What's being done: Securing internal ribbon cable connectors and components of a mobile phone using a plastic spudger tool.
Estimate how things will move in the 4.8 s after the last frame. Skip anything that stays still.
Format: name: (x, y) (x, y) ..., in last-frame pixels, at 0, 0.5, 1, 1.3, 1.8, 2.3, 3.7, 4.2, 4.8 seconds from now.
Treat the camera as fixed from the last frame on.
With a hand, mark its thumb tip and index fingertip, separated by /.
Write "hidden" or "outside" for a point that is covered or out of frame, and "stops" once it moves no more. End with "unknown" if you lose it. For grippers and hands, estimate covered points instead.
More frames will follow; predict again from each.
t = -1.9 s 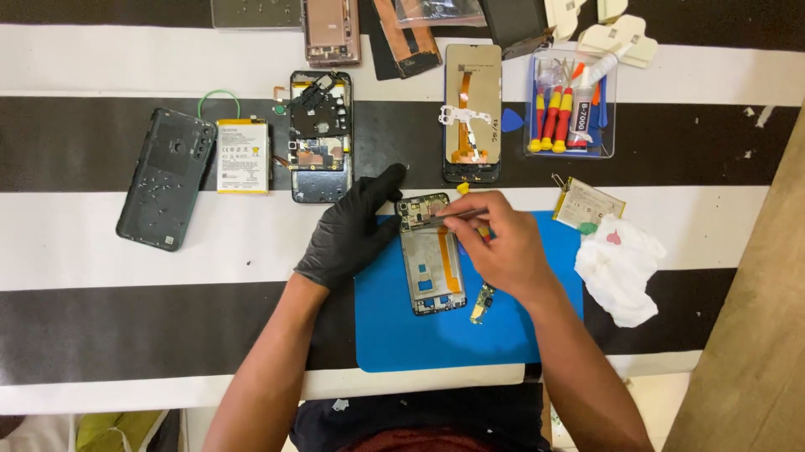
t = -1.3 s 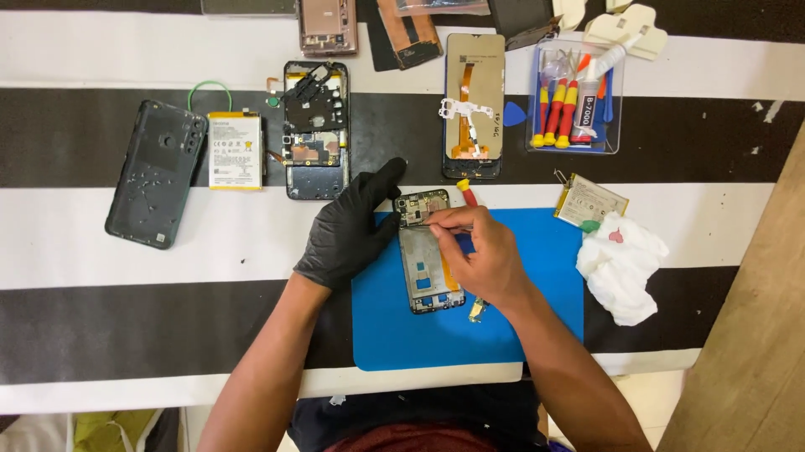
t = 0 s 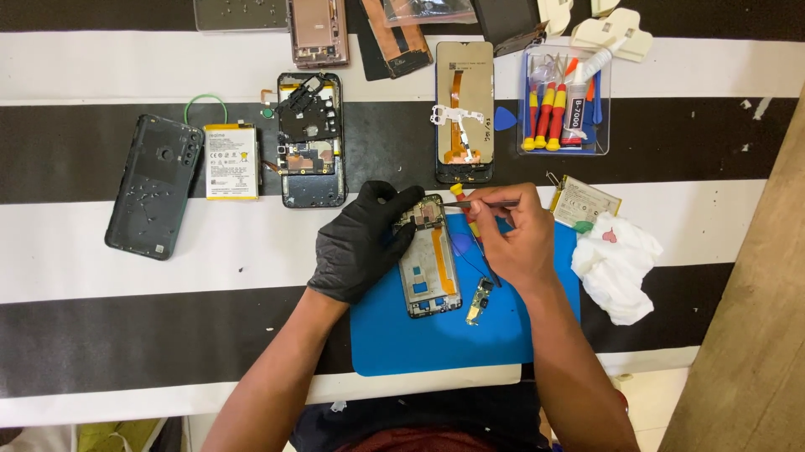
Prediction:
metal tweezers: (483, 203) (486, 209) (551, 214) (547, 230) stops
small circuit board: (479, 301) (479, 301) (479, 301) (479, 301) (479, 301) (481, 300) (452, 306) (441, 313) (438, 312)
left hand: (408, 228)/(420, 193) (405, 228)/(419, 191) (407, 229)/(419, 192) (409, 231)/(419, 194) (409, 232)/(419, 195) (407, 231)/(414, 192) (425, 318)/(437, 278) (413, 322)/(413, 285) (417, 323)/(419, 284)
right hand: (477, 200)/(485, 199) (483, 205)/(490, 203) (550, 215)/(578, 181) (552, 225)/(559, 211) (501, 302)/(500, 297) (468, 314)/(491, 302) (447, 315)/(473, 282) (462, 310)/(474, 287) (457, 310)/(467, 288)

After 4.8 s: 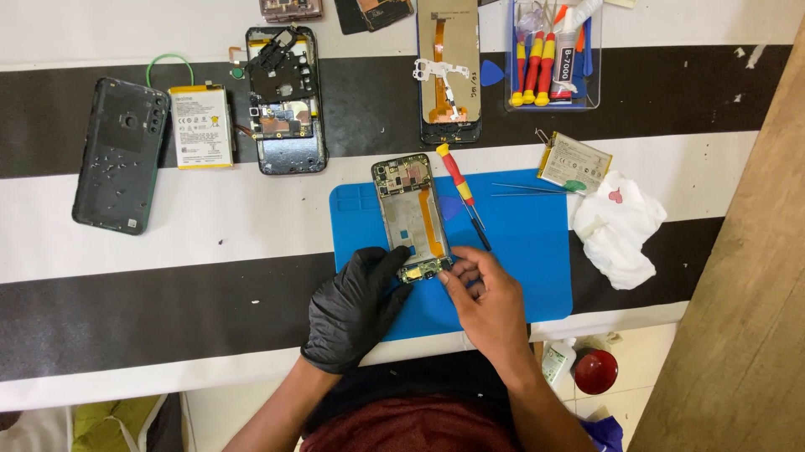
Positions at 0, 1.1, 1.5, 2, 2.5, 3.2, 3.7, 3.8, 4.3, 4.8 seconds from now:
metal tweezers: (531, 190) (531, 190) (538, 196) (551, 250) (506, 285) (467, 288) (475, 277) (472, 276) (510, 250) (476, 176)
left hand: (405, 287)/(405, 248) (405, 283)/(408, 254) (404, 283)/(409, 252) (404, 284)/(408, 251) (400, 283)/(409, 253) (402, 283)/(407, 252) (401, 273)/(405, 244) (400, 272)/(404, 246) (419, 277)/(420, 255) (394, 181)/(415, 152)
right hand: (446, 273)/(455, 251) (520, 232)/(530, 224) (547, 203)/(549, 196) (540, 244)/(550, 238) (476, 277)/(485, 275) (449, 276)/(451, 280) (459, 268)/(460, 270) (458, 266)/(457, 270) (484, 240)/(487, 243) (456, 170)/(464, 176)

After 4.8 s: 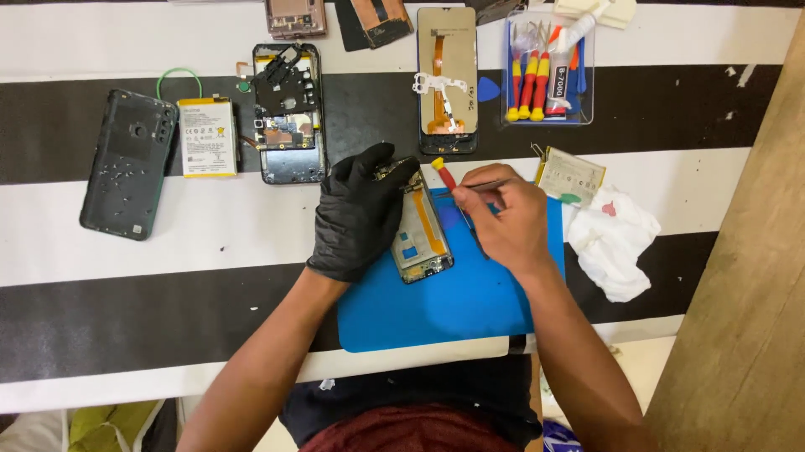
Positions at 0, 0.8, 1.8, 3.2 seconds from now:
metal tweezers: (473, 188) (462, 163) stops
right hand: (454, 182)/(462, 188) (451, 164)/(452, 166) stops

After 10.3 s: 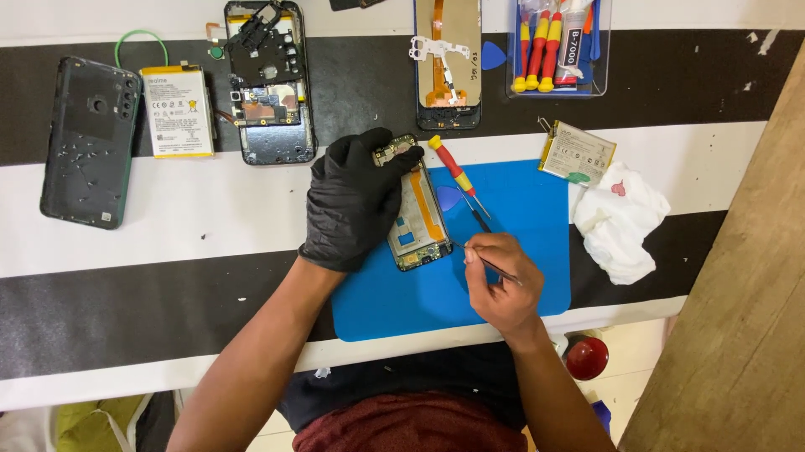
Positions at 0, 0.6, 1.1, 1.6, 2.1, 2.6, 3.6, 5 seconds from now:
metal tweezers: (491, 265) (493, 258) (488, 261) (490, 264) (489, 269) (491, 269) (487, 270) (484, 242)
left hand: (394, 186)/(416, 153) (419, 225)/(442, 228) (416, 222)/(443, 223) (425, 217)/(444, 225) (426, 219)/(442, 222) (427, 221)/(443, 223) (425, 217)/(444, 223) (387, 175)/(393, 127)
right hand: (473, 247)/(470, 255) (475, 243)/(470, 246) (471, 245)/(468, 251) (472, 249)/(468, 255) (470, 253)/(467, 258) (472, 252)/(469, 257) (466, 249)/(464, 255) (454, 238)/(459, 237)

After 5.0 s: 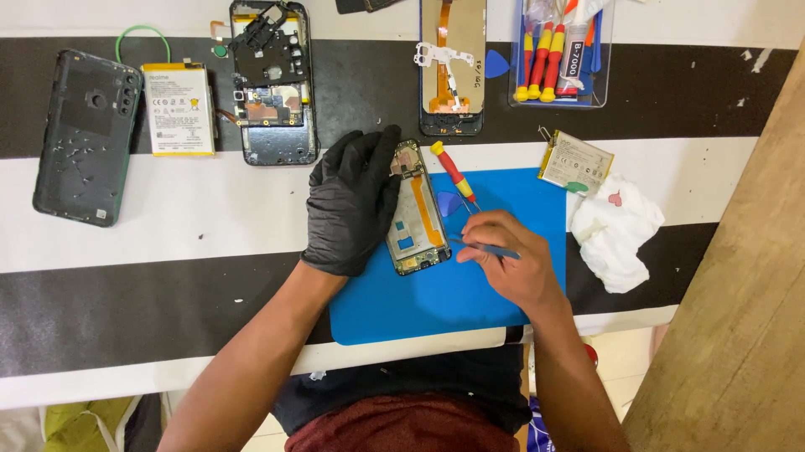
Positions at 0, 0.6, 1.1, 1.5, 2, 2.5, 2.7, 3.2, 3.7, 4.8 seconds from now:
metal tweezers: (485, 247) (465, 202) (455, 174) (449, 158) (455, 182) (466, 220) (470, 236) (475, 248) (482, 251) (517, 238)
left hand: (389, 178)/(397, 131) (389, 177)/(396, 133) (387, 176)/(397, 133) (388, 177)/(398, 135) (388, 180)/(400, 135) (391, 178)/(399, 129) (393, 177)/(395, 128) (391, 179)/(391, 124) (390, 177)/(390, 124) (364, 161)/(366, 118)
right hand: (456, 243)/(461, 242) (445, 207)/(448, 208) (439, 183)/(441, 182) (433, 164)/(432, 163) (436, 182)/(441, 183) (448, 219)/(447, 222) (453, 235)/(451, 235) (457, 247)/(457, 247) (459, 244)/(459, 248) (490, 232)/(496, 233)

